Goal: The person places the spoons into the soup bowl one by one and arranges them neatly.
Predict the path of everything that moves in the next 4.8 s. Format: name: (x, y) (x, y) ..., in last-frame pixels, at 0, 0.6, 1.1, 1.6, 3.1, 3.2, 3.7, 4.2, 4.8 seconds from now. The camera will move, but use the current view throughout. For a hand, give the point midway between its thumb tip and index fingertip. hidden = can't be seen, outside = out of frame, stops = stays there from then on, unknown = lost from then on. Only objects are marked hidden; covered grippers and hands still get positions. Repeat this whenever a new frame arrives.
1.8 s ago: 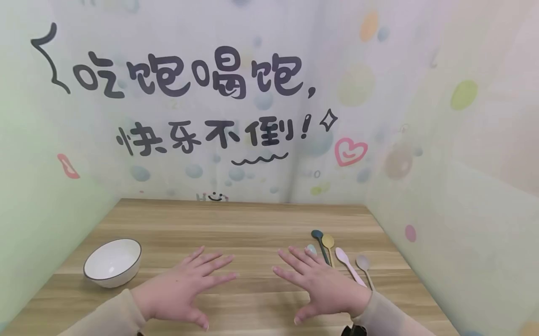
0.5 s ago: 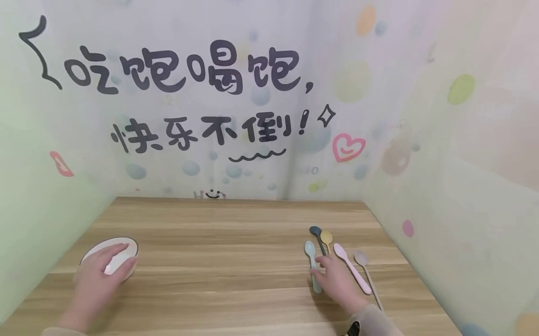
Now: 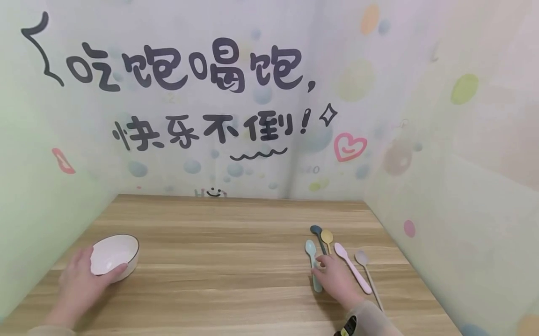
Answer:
white bowl with dark rim: (112, 258) (112, 257) (114, 257) (128, 258) (203, 261) (207, 261) (223, 264) (239, 264) (252, 263)
left hand: (107, 252) (109, 255) (110, 255) (123, 256) (200, 260) (205, 260) (221, 263) (236, 265) (248, 263)

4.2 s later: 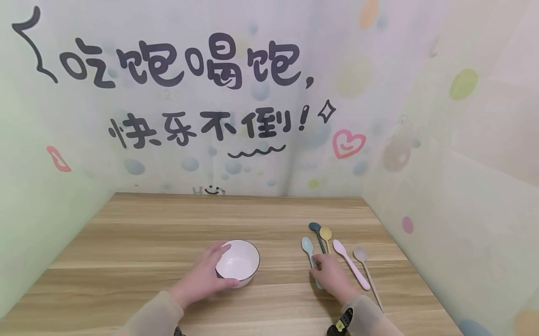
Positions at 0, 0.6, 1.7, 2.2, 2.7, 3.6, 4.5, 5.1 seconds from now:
white bowl with dark rim: (237, 262) (251, 261) stops
left hand: (235, 262) (247, 261) (240, 260) stops

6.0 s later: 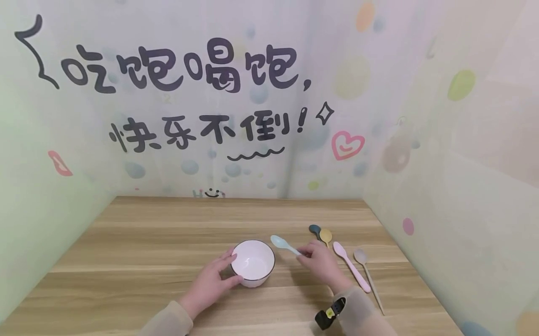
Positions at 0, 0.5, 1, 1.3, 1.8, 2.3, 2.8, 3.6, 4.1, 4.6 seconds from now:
light blue plastic spoon: (295, 251) (286, 249) (280, 250) (275, 250) (268, 251) (263, 253) stops
right hand: (295, 256) (289, 252) (282, 251) (278, 251) (271, 250) (268, 251) (265, 250) (259, 249) (259, 247) (263, 243)

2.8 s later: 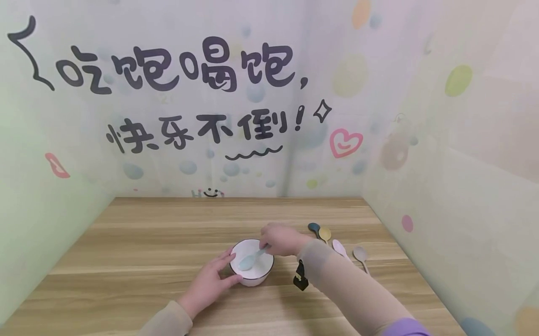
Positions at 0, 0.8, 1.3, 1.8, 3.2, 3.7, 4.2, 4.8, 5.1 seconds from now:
right hand: (264, 250) (258, 248) (258, 246) (261, 242) (294, 236) (306, 240) (319, 244) (332, 249) (340, 254)

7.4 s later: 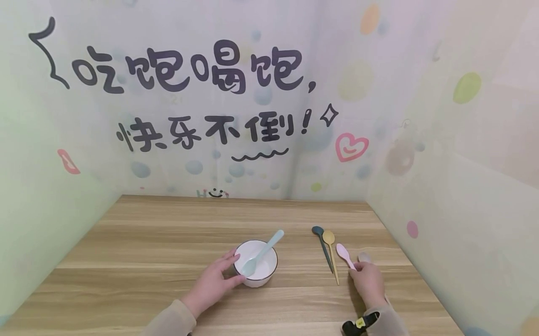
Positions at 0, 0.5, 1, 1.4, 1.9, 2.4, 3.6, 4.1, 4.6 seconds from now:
pink plastic spoon: (354, 268) (353, 268) (353, 264) (349, 258) (340, 247) (324, 242) (296, 243) (286, 248) (280, 255)
right hand: (351, 269) (351, 269) (350, 266) (347, 260) (338, 252) (322, 246) (296, 247) (288, 252) (284, 257)

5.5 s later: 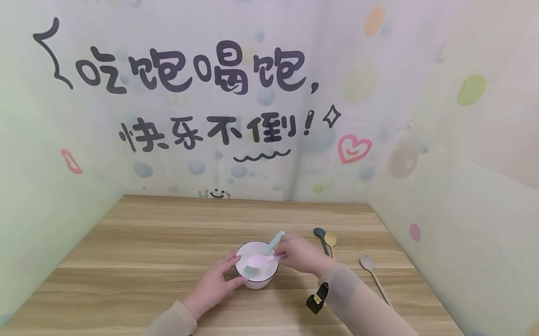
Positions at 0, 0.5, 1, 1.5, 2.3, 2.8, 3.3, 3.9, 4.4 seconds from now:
right hand: (276, 259) (273, 260) (270, 260) (268, 260) (265, 255) (265, 255) (271, 255) (282, 252) (292, 249)

